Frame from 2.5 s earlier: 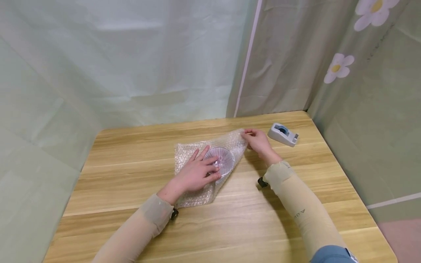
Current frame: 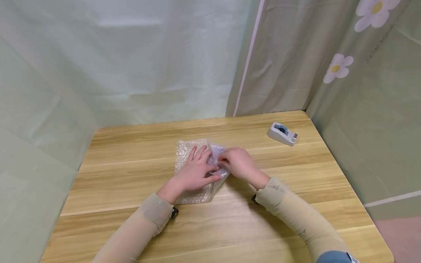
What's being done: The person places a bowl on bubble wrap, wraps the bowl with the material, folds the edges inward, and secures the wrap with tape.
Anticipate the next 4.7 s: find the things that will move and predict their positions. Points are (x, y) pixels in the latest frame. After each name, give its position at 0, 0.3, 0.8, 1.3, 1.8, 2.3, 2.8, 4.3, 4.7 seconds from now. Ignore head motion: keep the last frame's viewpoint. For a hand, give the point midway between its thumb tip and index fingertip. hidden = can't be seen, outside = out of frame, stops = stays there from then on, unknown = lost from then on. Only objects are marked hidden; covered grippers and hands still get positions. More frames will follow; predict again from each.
left hand: (213, 173) (213, 173) (213, 173) (210, 174) (208, 174) (208, 174) (206, 168) (170, 146) (169, 146)
right hand: (212, 163) (212, 165) (211, 167) (211, 166) (213, 166) (219, 171) stops

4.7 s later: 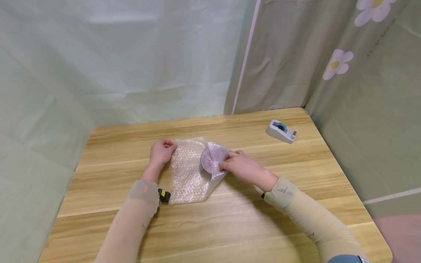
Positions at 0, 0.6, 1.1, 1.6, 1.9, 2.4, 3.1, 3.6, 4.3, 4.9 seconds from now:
left hand: (167, 146) (168, 145) (167, 146) (167, 144) (166, 144) (166, 144) (167, 138) (174, 132) (187, 134) (201, 144)

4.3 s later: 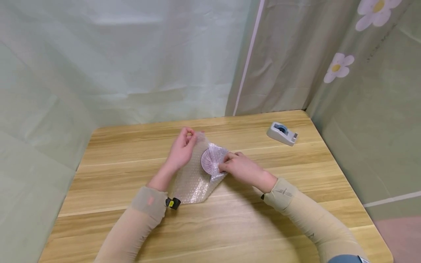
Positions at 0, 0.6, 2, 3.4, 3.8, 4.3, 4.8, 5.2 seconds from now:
clear bubble wrap sheet: (201, 168) (204, 172) (206, 174) stops
left hand: (189, 135) (203, 146) (212, 154) (212, 162) (211, 165) (209, 169) stops

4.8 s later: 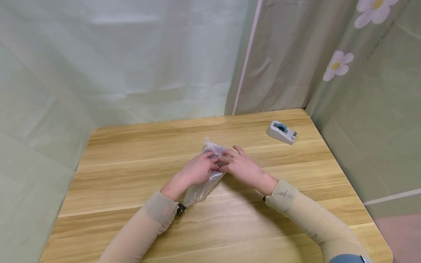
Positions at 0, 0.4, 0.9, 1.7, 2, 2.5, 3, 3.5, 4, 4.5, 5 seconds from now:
left hand: (209, 168) (209, 170) (208, 169) (205, 170) (206, 170) (198, 170) (180, 188) (178, 203) (177, 206) (180, 203) (183, 199)

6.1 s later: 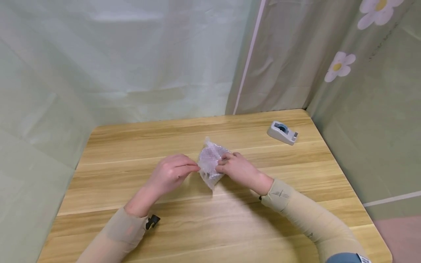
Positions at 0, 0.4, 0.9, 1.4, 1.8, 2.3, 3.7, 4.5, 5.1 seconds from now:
left hand: (190, 168) (196, 157) (203, 150) (209, 151) (210, 152) (212, 155) (200, 158) stops

